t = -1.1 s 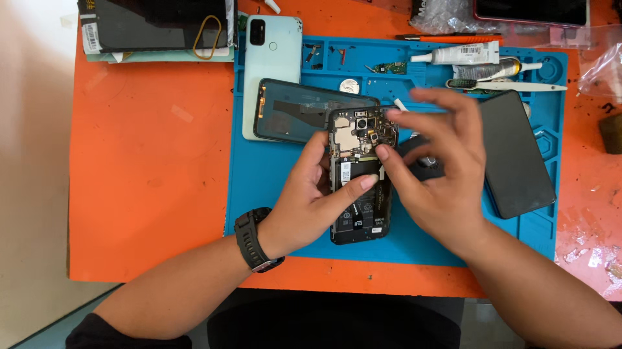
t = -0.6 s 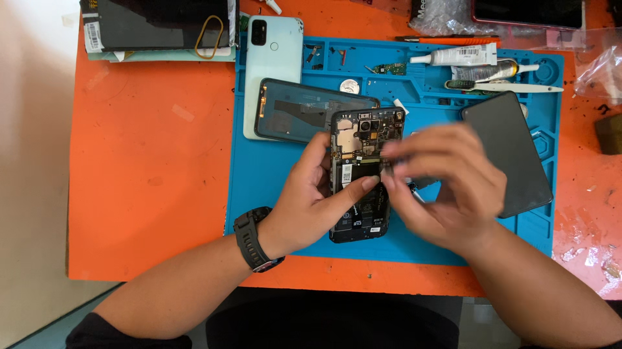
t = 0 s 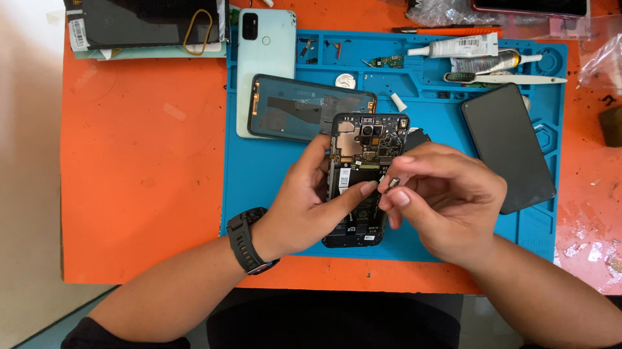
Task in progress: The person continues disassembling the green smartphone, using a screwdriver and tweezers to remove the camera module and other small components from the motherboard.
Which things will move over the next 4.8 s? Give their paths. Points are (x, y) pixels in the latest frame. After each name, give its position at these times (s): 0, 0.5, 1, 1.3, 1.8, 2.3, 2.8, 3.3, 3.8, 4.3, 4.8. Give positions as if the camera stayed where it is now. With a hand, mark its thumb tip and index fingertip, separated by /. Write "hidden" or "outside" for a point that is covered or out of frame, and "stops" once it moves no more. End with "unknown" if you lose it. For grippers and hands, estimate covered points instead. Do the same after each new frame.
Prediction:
opened smartphone with exposed motherboard: (362, 179) (361, 178) (326, 144) (286, 115) (309, 131) (334, 154) (349, 163) (348, 162) (352, 164) (358, 176) (347, 166)
small black camera module: (365, 142) (364, 141) (309, 101) (273, 75) (301, 90) (326, 111) (349, 130) (349, 127) (353, 131) (367, 149) (383, 169)
left hand: (370, 187)/(365, 140) (370, 187)/(362, 139) (336, 152)/(323, 107) (296, 120)/(266, 74) (317, 138)/(298, 92) (343, 163)/(331, 116) (352, 169)/(340, 121) (353, 166)/(341, 119) (357, 171)/(346, 124) (362, 181)/(357, 132) (354, 165)/(344, 121)
right hand: (394, 191)/(398, 164) (384, 199)/(402, 189) (406, 167)/(417, 163) (371, 181)/(370, 175) (369, 200)/(368, 190) (415, 160)/(394, 146) (391, 186)/(360, 139) (405, 182)/(357, 133) (406, 169)/(359, 140) (365, 167)/(363, 142) (382, 179)/(390, 171)

